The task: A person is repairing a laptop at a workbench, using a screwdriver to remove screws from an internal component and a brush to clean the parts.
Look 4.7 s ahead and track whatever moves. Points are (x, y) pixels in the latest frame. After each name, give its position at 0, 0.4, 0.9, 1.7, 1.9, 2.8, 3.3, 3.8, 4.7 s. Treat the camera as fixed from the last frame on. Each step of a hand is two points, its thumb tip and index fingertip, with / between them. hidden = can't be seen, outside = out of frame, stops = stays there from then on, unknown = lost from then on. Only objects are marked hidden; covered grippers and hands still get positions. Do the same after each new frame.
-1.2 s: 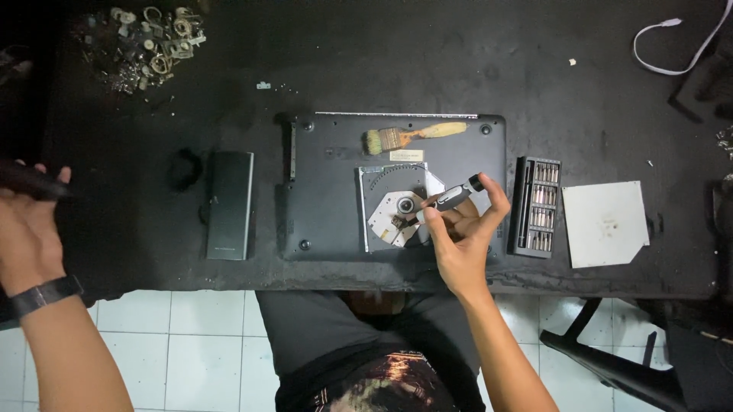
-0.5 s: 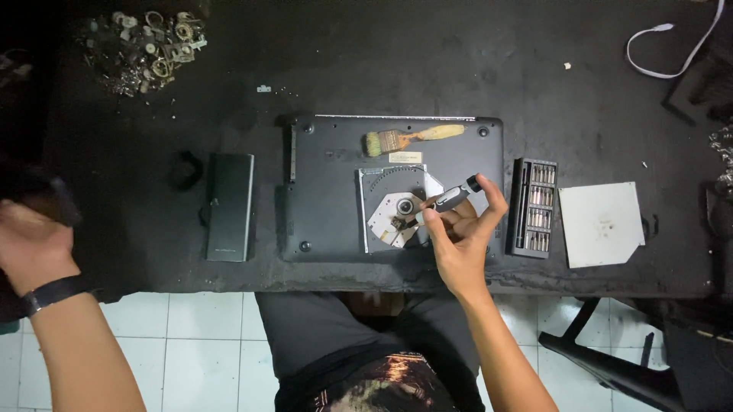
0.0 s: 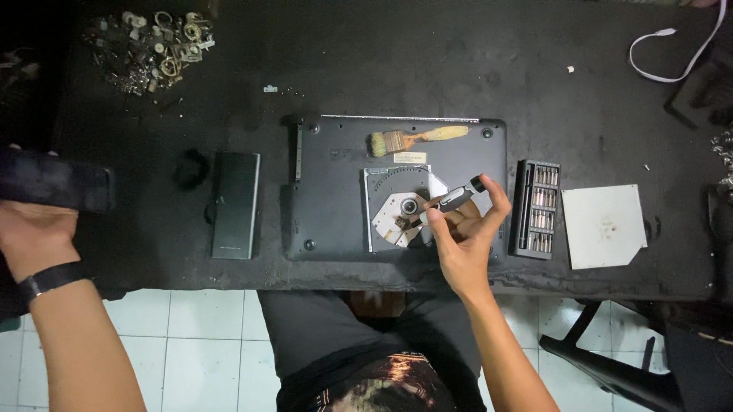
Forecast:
black smartphone: (48, 181) (56, 172) (49, 167) (48, 162) (51, 159) (57, 165) (77, 174) (104, 174) (125, 163)
black and grey precision screwdriver: (455, 198) (455, 198) (451, 200) (452, 200) (451, 199) (456, 199) (478, 200) (472, 204) (446, 208)
left hand: (0, 169)/(13, 163) outside/(13, 146) outside outside outside (36, 159)/outside (48, 153)/(23, 156) (77, 151)/(70, 138) (297, 230)/(297, 215)
right hand: (431, 210)/(486, 175) (434, 211)/(478, 183) (433, 211)/(477, 185) (431, 211)/(476, 183) (431, 212)/(477, 184) (436, 210)/(484, 182) (451, 205)/(516, 192) (448, 209)/(506, 198) (428, 216)/(477, 204)

